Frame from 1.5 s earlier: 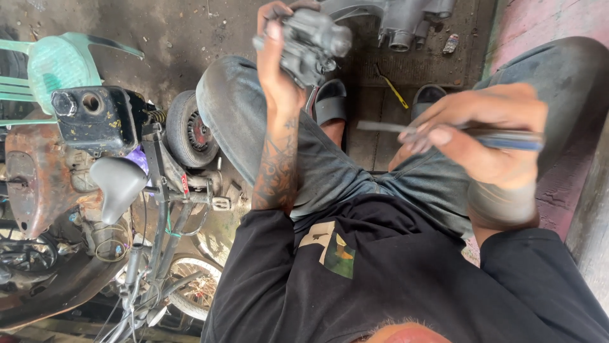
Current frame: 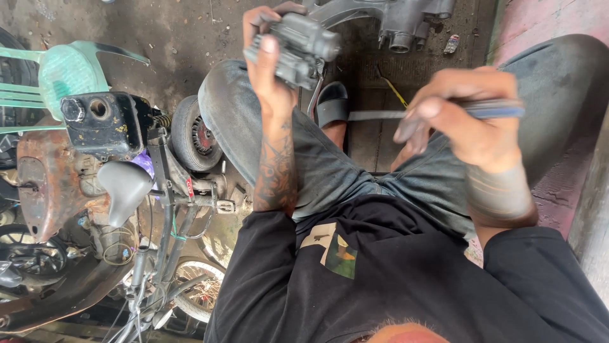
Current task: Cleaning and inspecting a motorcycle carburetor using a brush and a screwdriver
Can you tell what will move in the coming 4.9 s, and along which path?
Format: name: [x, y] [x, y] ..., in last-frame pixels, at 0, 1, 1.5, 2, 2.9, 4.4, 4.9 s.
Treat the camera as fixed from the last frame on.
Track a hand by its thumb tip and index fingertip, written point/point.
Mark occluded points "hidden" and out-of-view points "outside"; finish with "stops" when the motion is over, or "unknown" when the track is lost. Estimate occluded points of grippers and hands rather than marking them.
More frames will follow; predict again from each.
gray metal carburetor: [300, 48] [322, 64] [279, 53] [278, 20] [340, 42] [312, 31] [314, 35]
dark-handled screwdriver: [452, 111] [379, 106] [506, 62] [514, 47] [403, 108] [410, 107] [387, 107]
left hand: [275, 45]/[281, 17] [308, 65]/[306, 34] [304, 48]/[276, 36] outside [303, 22]/[330, 6] [278, 15]/outside [284, 23]/outside
right hand: [427, 105]/[415, 117] [350, 116]/[358, 114] [519, 52]/[495, 76] [534, 31]/[511, 57] [374, 114]/[377, 100] [393, 111]/[408, 105] [373, 109]/[385, 102]

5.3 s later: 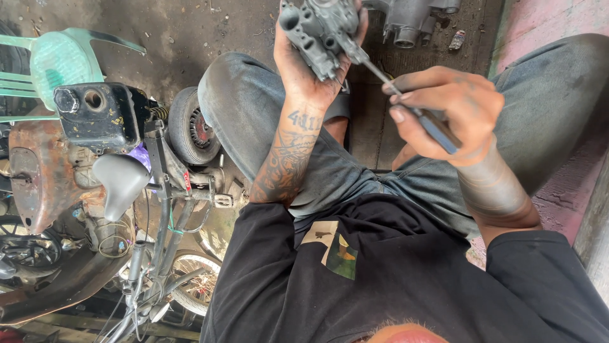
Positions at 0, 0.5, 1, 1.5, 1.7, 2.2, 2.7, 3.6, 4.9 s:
gray metal carburetor: [319, 29] [345, 48] [345, 55] [338, 51] [339, 51] [339, 56] [313, 45] [307, 42] [343, 56]
dark-handled screwdriver: [411, 108] [429, 118] [439, 112] [414, 118] [417, 125] [409, 115] [422, 122] [483, 133] [377, 118]
left hand: [287, 12]/outside [308, 31]/[329, 13] [327, 50]/[331, 18] [308, 44]/[324, 17] [307, 43]/[325, 19] [320, 59]/[324, 20] [271, 39]/[295, 14] [267, 22]/[292, 5] [329, 44]/[334, 19]
right hand: [391, 105]/[405, 99] [404, 113]/[419, 112] [417, 107]/[432, 118] [393, 120]/[412, 118] [396, 122]/[411, 122] [381, 120]/[394, 111] [399, 130]/[411, 120] [476, 144]/[474, 132] [367, 115]/[365, 107]

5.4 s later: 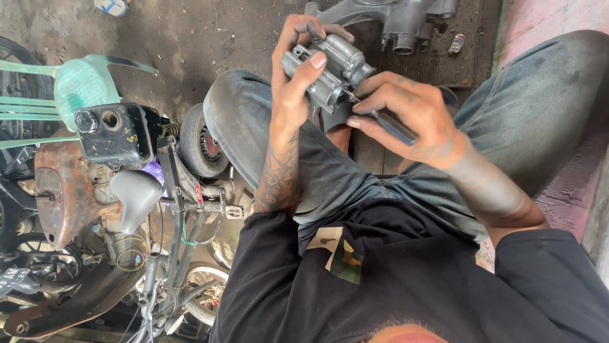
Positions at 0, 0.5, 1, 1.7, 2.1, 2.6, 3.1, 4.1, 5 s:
gray metal carburetor: [331, 70] [330, 71] [326, 67] [329, 69] [326, 73] [325, 69] [323, 48] [307, 37] [311, 41]
dark-handled screwdriver: [379, 115] [384, 112] [370, 115] [366, 124] [372, 120] [440, 142] [550, 44] [431, 56] [529, 29]
left hand: [322, 62]/[321, 35] [313, 69]/[317, 39] [310, 60]/[314, 34] [306, 59]/[317, 37] [300, 65]/[317, 42] [309, 40]/[324, 36] [337, 50]/[327, 19] [328, 58]/[291, 19] [280, 60]/[272, 9]
right hand: [355, 126]/[362, 111] [360, 118]/[382, 110] [350, 112]/[362, 101] [348, 109]/[362, 107] [355, 115]/[367, 106] [433, 157]/[437, 136] [547, 51]/[547, 30] [400, 72]/[409, 69] [512, 47]/[490, 22]

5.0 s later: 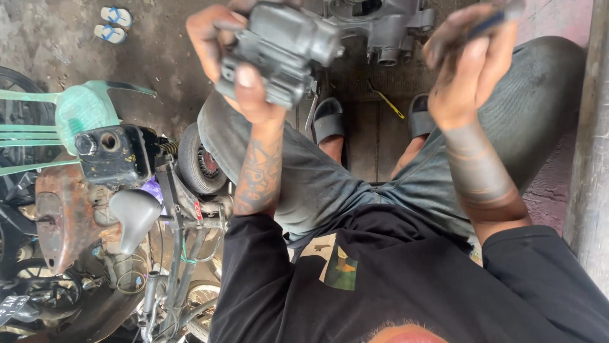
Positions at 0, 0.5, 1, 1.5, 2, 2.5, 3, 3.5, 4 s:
gray metal carburetor: [281, 50] [231, 45] [234, 42] [248, 53] [268, 46] [289, 45] [292, 42] stops
dark-handled screwdriver: [481, 27] [370, 89] [364, 112] stops
yellow-handled brush: [386, 100] [386, 100] [345, 28] [311, 52] [333, 53] [301, 55] [305, 52] [319, 49] [307, 55]
left hand: [251, 70]/[240, 21] [177, 45]/[187, 15] [189, 43]/[193, 19] [206, 45]/[231, 36] [224, 33]/[243, 31] [249, 32]/[268, 23] [253, 31]/[263, 13] [253, 30]/[274, 20] [256, 34]/[268, 12]
right hand: [481, 40]/[459, 17] [380, 96]/[382, 88] [376, 95]/[379, 88] [389, 93]/[391, 89] [370, 59]/[346, 54] [345, 84]/[329, 60] [346, 80]/[333, 54] [359, 76]/[350, 46] [343, 85]/[329, 58]

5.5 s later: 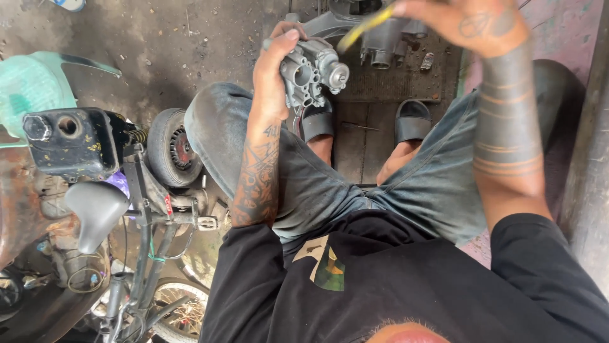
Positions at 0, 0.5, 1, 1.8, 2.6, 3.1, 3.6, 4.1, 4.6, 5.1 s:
gray metal carburetor: [312, 71] [314, 80] [309, 69] [301, 66] [288, 59] [287, 59] [289, 57] [294, 61] [303, 67] [305, 67]
yellow-handled brush: hidden [360, 56] [370, 41] [388, 16] [358, 45] [353, 43] [350, 50] [357, 50] [362, 51] [366, 50]
left hand: [289, 38]/[306, 40] [298, 41]/[314, 47] [282, 36]/[301, 35] [269, 33]/[288, 32] [249, 38]/[272, 28] [245, 41]/[271, 29] [248, 39]/[274, 30] [253, 40]/[277, 33] [267, 38]/[293, 32] [270, 37]/[297, 33]

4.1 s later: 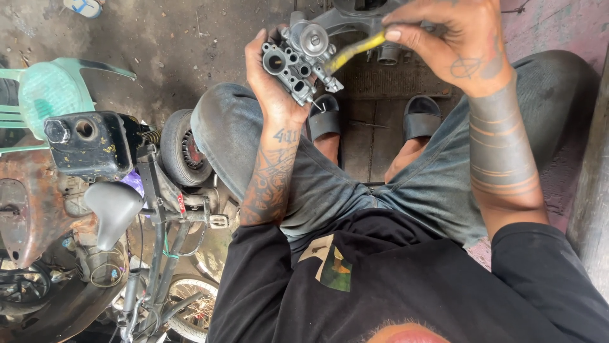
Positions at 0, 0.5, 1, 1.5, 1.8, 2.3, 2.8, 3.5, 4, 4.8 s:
gray metal carburetor: [299, 59] [308, 64] [310, 64] [310, 64] [312, 66] [312, 66] [279, 64] [276, 56] [276, 54] [281, 56]
yellow-handled brush: [362, 46] [366, 46] [371, 44] [372, 47] [370, 53] [376, 53] [383, 10] [331, 49] stops
left hand: [257, 39]/[281, 31] [271, 37]/[298, 30] [273, 36]/[301, 30] [274, 35]/[300, 29] [278, 35]/[305, 30] [280, 36]/[308, 32] [232, 52]/[254, 32] [229, 56]/[245, 36] [229, 52]/[252, 31] [233, 52]/[254, 35]
right hand: [387, 32]/[389, 18] [392, 30]/[395, 17] [396, 27]/[400, 16] [399, 28]/[400, 18] [395, 36]/[397, 25] [399, 39]/[397, 23] [411, 28]/[402, 11] [357, 87]/[342, 47] [361, 88]/[342, 49] [362, 86]/[341, 47]

